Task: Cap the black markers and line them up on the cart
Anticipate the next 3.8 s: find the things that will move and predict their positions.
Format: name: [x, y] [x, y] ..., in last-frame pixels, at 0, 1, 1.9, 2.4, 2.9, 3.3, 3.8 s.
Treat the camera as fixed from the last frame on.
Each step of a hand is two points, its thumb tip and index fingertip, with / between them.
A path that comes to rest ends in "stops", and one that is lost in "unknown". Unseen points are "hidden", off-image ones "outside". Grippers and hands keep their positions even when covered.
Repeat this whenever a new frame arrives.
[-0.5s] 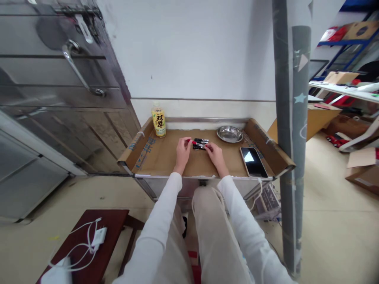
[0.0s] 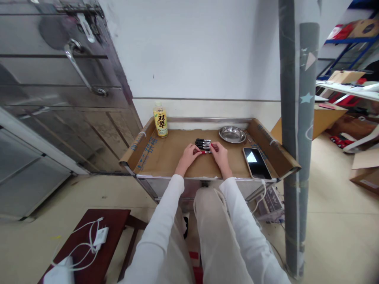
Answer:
left hand: [201, 152]/[199, 152] [199, 152]/[200, 152] [186, 149]/[186, 142] [186, 149]/[186, 143] [186, 149]/[186, 143] [187, 149]/[186, 144] [200, 151]/[200, 151]
right hand: [210, 145]/[210, 146] [206, 152]/[204, 151] [215, 150]/[212, 147] [214, 151]/[212, 148] [214, 151]/[212, 148] [214, 150]/[212, 147] [209, 152]/[207, 152]

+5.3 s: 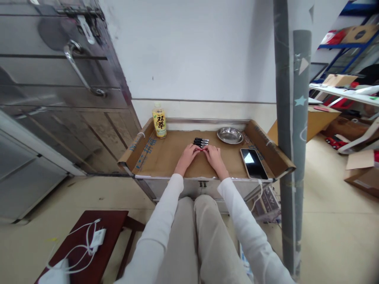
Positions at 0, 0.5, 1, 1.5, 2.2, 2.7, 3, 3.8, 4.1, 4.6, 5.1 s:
red marker: [201, 150] [201, 147] [200, 148] [189, 144] [185, 144] stops
black marker: [201, 147] [201, 147] [201, 147] [201, 147] [201, 147] [201, 148] [201, 150] [203, 149] [202, 150] [198, 147] [185, 146]
left hand: [199, 151]/[201, 151] [198, 149]/[201, 144] [200, 150]/[201, 149] [193, 146]/[193, 144] [192, 147]/[194, 142] [196, 151]/[198, 149] [197, 151]/[200, 151] [200, 152]/[204, 147] [201, 151]/[203, 150] [199, 147]/[201, 145] [187, 147]/[189, 145]
right hand: [205, 150]/[203, 150] [204, 150]/[202, 150] [208, 148]/[207, 148] [206, 152]/[203, 139] [208, 151]/[207, 150] [206, 152]/[206, 151] [206, 151]/[205, 152] [209, 148]/[207, 148] [211, 147]/[208, 148] [204, 154]/[202, 139] [209, 151]/[206, 150]

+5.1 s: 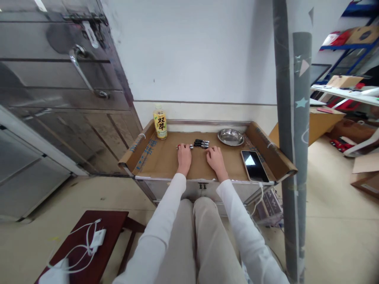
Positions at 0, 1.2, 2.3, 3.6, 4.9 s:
black marker: [201, 146] [201, 146] [202, 148] [200, 149] [185, 148]
left hand: [188, 148]/[189, 147] [197, 149]/[198, 148] [201, 151]/[202, 151] [201, 151]/[203, 149] [187, 150]/[188, 148]

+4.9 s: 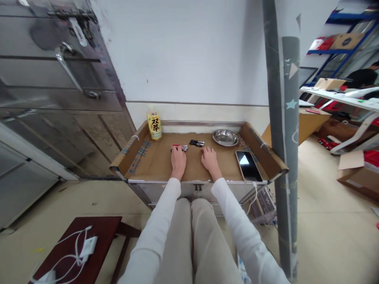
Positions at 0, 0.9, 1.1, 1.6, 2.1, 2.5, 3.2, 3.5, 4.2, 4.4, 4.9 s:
left hand: [182, 152]/[183, 149] [182, 144]/[180, 139] [177, 143]/[175, 138] [184, 151]/[185, 149] [185, 152]/[185, 150] [187, 152]/[189, 150] [192, 149]/[192, 148] [194, 150]/[193, 149] [192, 150]/[196, 141] [195, 151]/[198, 143] [199, 153]/[199, 151]

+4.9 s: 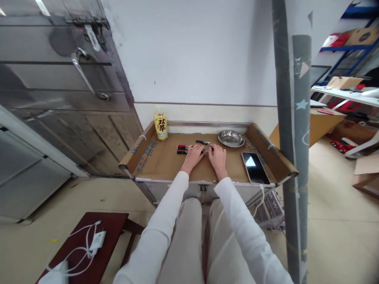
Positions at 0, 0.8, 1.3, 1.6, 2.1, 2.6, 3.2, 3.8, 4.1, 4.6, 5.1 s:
black marker: [204, 151] [196, 148] [184, 153] [184, 153] [184, 153] [184, 144] [182, 150] stops
left hand: [204, 153]/[204, 152] [198, 150]/[199, 146] [187, 155]/[189, 153] [187, 155]/[188, 153] [188, 155]/[188, 153] [183, 139]/[183, 136] [189, 153]/[190, 150] [187, 154]/[189, 151] [190, 154]/[191, 151] [198, 147]/[199, 144] [198, 147]/[200, 144]
right hand: [211, 148]/[209, 148] [206, 153]/[206, 138] [209, 153]/[208, 140] [209, 153]/[208, 142] [209, 153]/[207, 143] stops

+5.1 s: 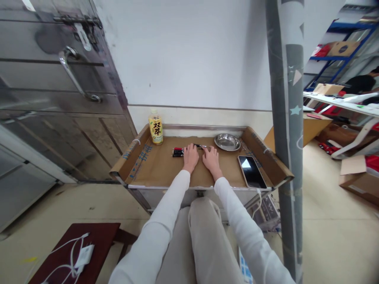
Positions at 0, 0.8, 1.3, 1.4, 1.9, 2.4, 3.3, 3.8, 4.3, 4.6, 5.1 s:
black marker: [200, 146] [200, 146] [200, 146] [200, 146] [204, 146] [199, 152] [190, 150] [180, 157] stops
left hand: [195, 151]/[197, 147] [196, 152]/[196, 152] [198, 153]/[199, 154] [198, 153]/[199, 153] [202, 151]/[204, 145] [198, 156]/[200, 152] [190, 153]/[194, 148] [182, 159]/[184, 156] [187, 161]/[188, 157] [192, 163]/[194, 162] [192, 162]/[194, 162]
right hand: [206, 154]/[204, 149] [204, 153]/[203, 153] [204, 153]/[202, 153] [203, 154]/[201, 152] [207, 149]/[206, 147] [204, 152]/[201, 148] [197, 161]/[196, 145] [201, 160]/[203, 145] [201, 160]/[199, 154] stops

